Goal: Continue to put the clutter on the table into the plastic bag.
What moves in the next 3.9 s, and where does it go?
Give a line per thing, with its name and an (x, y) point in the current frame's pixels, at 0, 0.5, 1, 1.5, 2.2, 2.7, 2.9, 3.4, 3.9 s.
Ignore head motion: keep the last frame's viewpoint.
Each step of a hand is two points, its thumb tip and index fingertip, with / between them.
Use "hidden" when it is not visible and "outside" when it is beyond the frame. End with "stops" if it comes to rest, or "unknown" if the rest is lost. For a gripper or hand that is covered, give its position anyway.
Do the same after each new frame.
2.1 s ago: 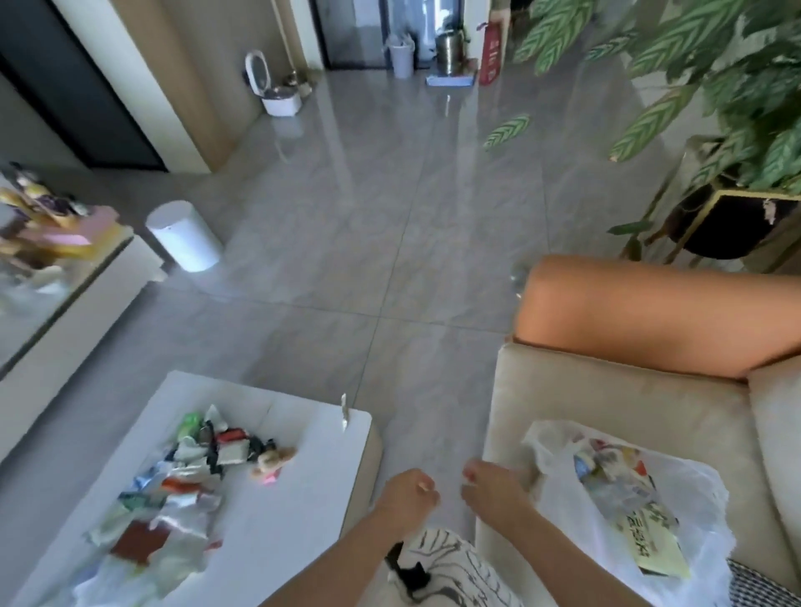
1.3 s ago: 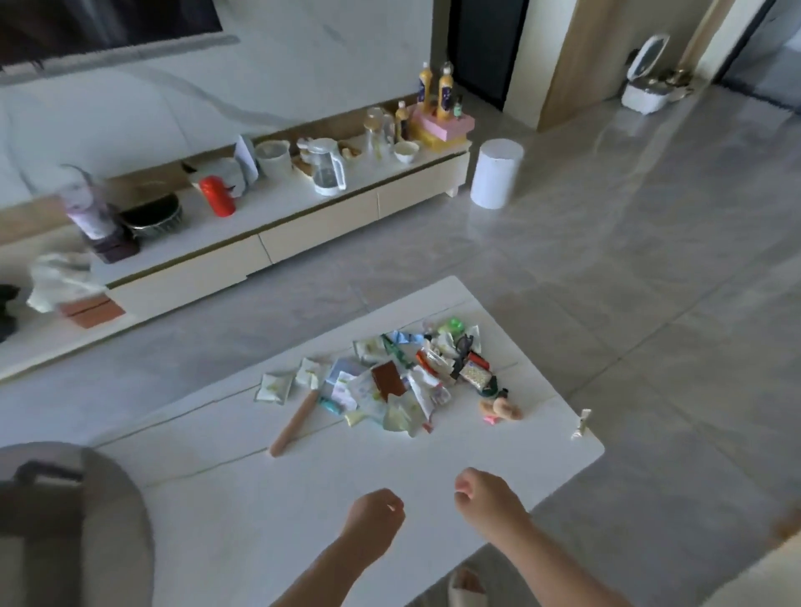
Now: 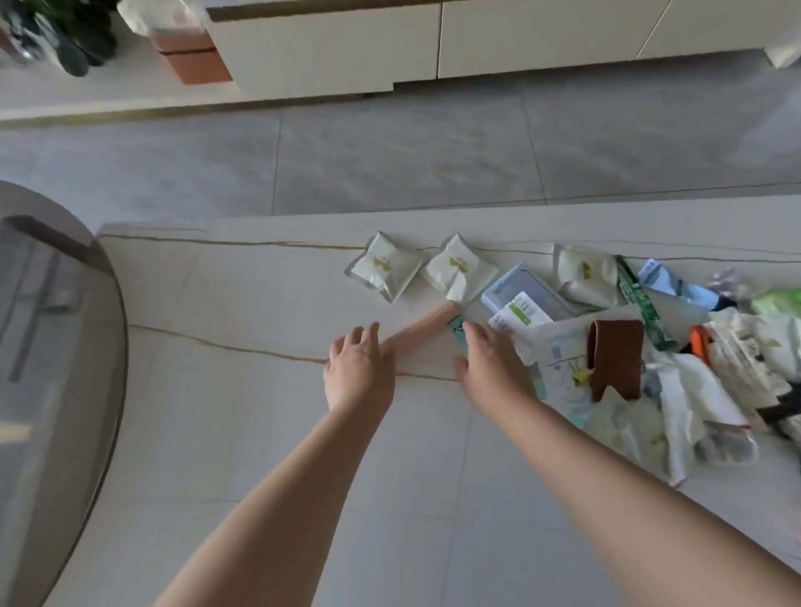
pink ribbed stick: (400, 340) (413, 370) (425, 398) outside hidden hidden hidden hidden hidden
white and teal carded package: (511, 320) (522, 311) (508, 351) (716, 541) hidden hidden hidden hidden hidden
left hand: (385, 343)/(373, 316) (411, 386)/(403, 374) (425, 403)/(413, 399) (565, 545)/(534, 513) unknown
right hand: (459, 353)/(466, 327) (490, 323)/(491, 306) (516, 344)/(536, 337) (752, 558)/(730, 513) unknown

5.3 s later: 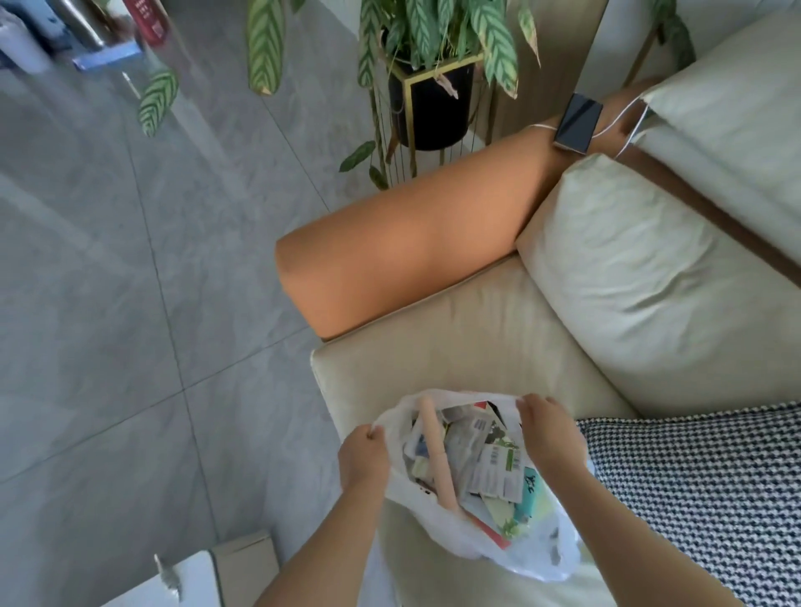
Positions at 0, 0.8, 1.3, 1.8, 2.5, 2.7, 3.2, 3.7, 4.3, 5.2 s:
pink ribbed stick: (437, 453) (471, 518) (464, 482) (464, 482) hidden hidden hidden hidden hidden hidden
white and teal carded package: (501, 476) (545, 581) (551, 594) (551, 594) hidden hidden hidden hidden hidden hidden
white plastic bag: (476, 482) (530, 530) (534, 520) (530, 512) stops
left hand: (372, 427)/(382, 446) (429, 496)/(428, 529) (450, 501)/(435, 455) outside/(428, 550) outside outside outside outside outside outside
right hand: (527, 396)/(522, 411) (713, 518)/(712, 548) (688, 539)/(682, 483) outside/(563, 583) outside outside outside outside outside outside

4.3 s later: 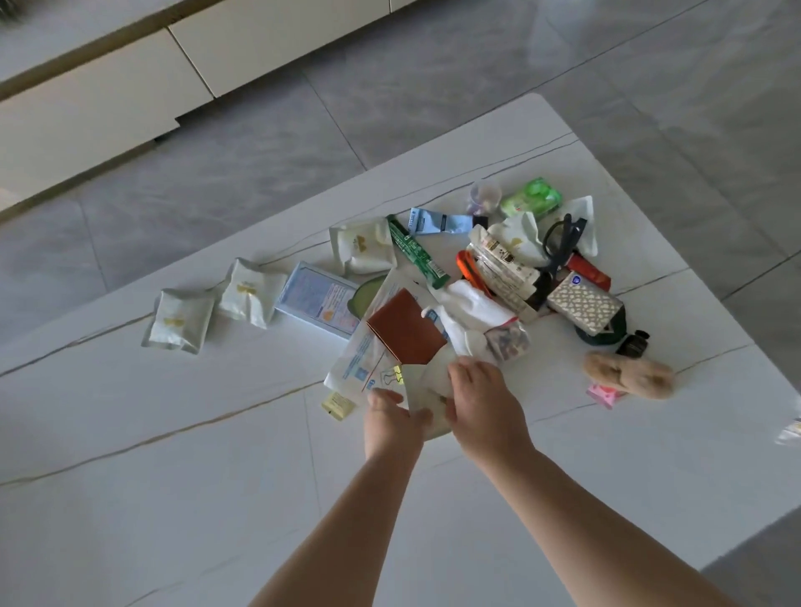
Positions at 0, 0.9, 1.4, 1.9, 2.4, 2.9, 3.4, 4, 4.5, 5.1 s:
flat pale green sachet: (429, 395) (381, 481) (362, 489) (384, 482) (384, 482) (389, 493) outside hidden hidden hidden
slim pink lip balm: (467, 410) (434, 408) (396, 367) (473, 353) (488, 362) (478, 395) outside hidden hidden hidden
white sock with red trim: (463, 335) (463, 335) (463, 335) (458, 342) (464, 382) (458, 413) outside hidden hidden hidden
yellow binder clip: (397, 374) (397, 374) (397, 374) (397, 374) (397, 374) (532, 514) outside hidden hidden hidden
left hand: (425, 411)/(402, 401) (376, 471)/(371, 463) (357, 480)/(353, 471) (381, 470)/(377, 460) (381, 470)/(378, 460) (385, 479)/(382, 466) (529, 603)/(518, 566) unknown
right hand: (451, 389)/(451, 367) (470, 434)/(460, 423) (387, 375)/(407, 361) (475, 366)/(483, 339) (476, 386)/(479, 376) (437, 407)/(445, 411) outside/(708, 576) unknown

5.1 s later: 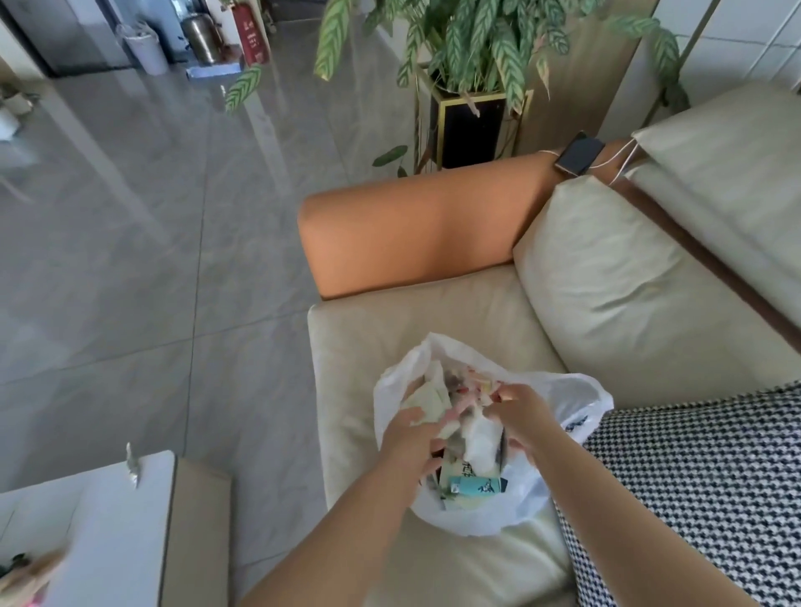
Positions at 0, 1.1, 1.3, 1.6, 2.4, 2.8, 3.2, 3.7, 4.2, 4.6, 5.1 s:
flat pale green sachet: (428, 399) hidden hidden hidden hidden hidden hidden hidden hidden hidden (454, 375)
white sock with red trim: (481, 438) hidden hidden hidden hidden hidden hidden hidden hidden outside hidden
fluffy tan hair clip: (28, 579) (28, 579) (28, 579) (28, 579) (37, 581) outside outside outside outside outside (292, 471)
small white tube: (131, 464) (131, 464) (131, 464) (131, 464) (128, 456) (43, 532) (9, 582) outside outside (22, 553) (442, 472)
pink tube with black cap: (28, 588) (28, 588) (28, 588) (28, 588) (28, 588) (28, 588) (30, 591) outside outside outside (412, 496)
left hand: (442, 427)/(431, 407) outside outside outside (25, 592)/(17, 577) outside outside outside outside outside (269, 434)/(275, 438)
right hand: (485, 413)/(485, 397) outside outside (36, 551)/(59, 541) (120, 471)/(143, 459) (51, 543)/(54, 533) (19, 584)/(38, 572) outside outside outside (398, 501)/(392, 497)

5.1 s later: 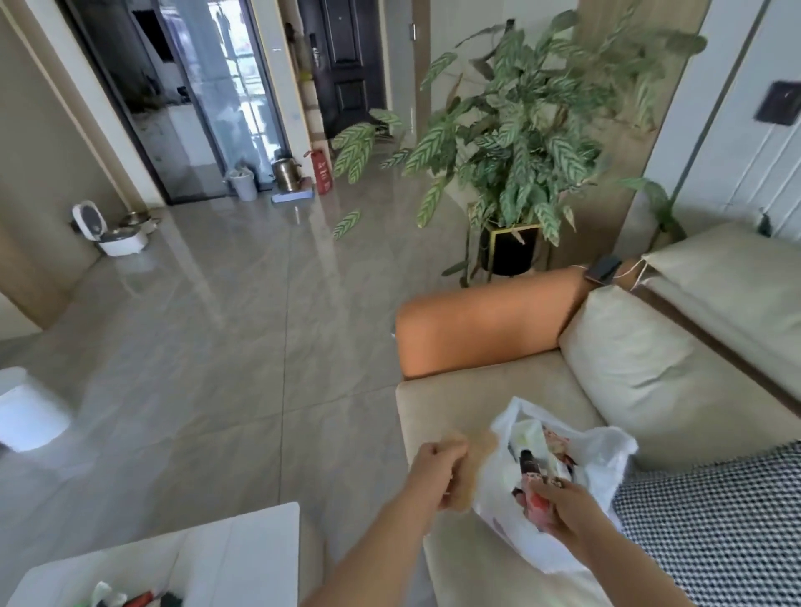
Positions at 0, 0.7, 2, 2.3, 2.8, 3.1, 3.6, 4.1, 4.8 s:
fluffy tan hair clip: (468, 469) (541, 451) hidden hidden hidden hidden hidden hidden hidden
small white tube: (551, 473) (579, 443) hidden hidden hidden hidden hidden hidden hidden
dark green round tape measure with strap: (170, 605) (170, 605) (170, 605) (170, 605) (170, 605) outside outside outside outside
left hand: (464, 443)/(460, 449) (554, 446)/(547, 445) outside outside outside outside outside outside outside
right hand: (527, 491)/(523, 489) (570, 462)/(570, 451) outside outside outside outside outside/(154, 601) outside outside

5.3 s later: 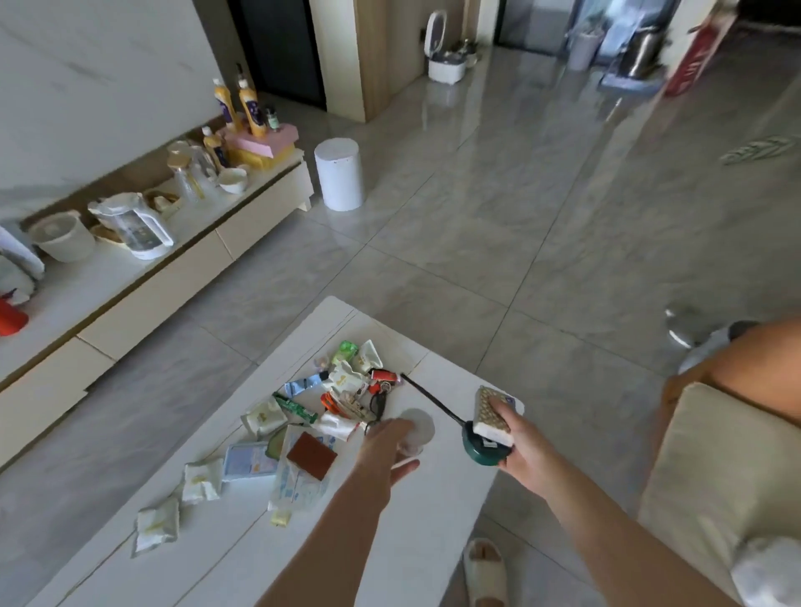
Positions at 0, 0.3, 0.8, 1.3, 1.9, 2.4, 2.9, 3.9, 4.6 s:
small clear round jar: (414, 431) (522, 447) outside outside outside hidden hidden hidden hidden
patterned tissue pack: (494, 415) (617, 460) outside outside outside outside outside hidden hidden
dark green round tape measure with strap: (483, 444) (616, 499) outside outside hidden hidden hidden hidden hidden
left hand: (410, 424)/(406, 421) (524, 435)/(525, 445) outside outside outside outside (750, 558)/(751, 562) (335, 486)/(336, 490) (337, 416)/(321, 427)
right hand: (485, 399)/(475, 409) (623, 440)/(607, 461) outside outside outside outside outside/(795, 555) (380, 432)/(386, 438) (370, 405)/(383, 403)

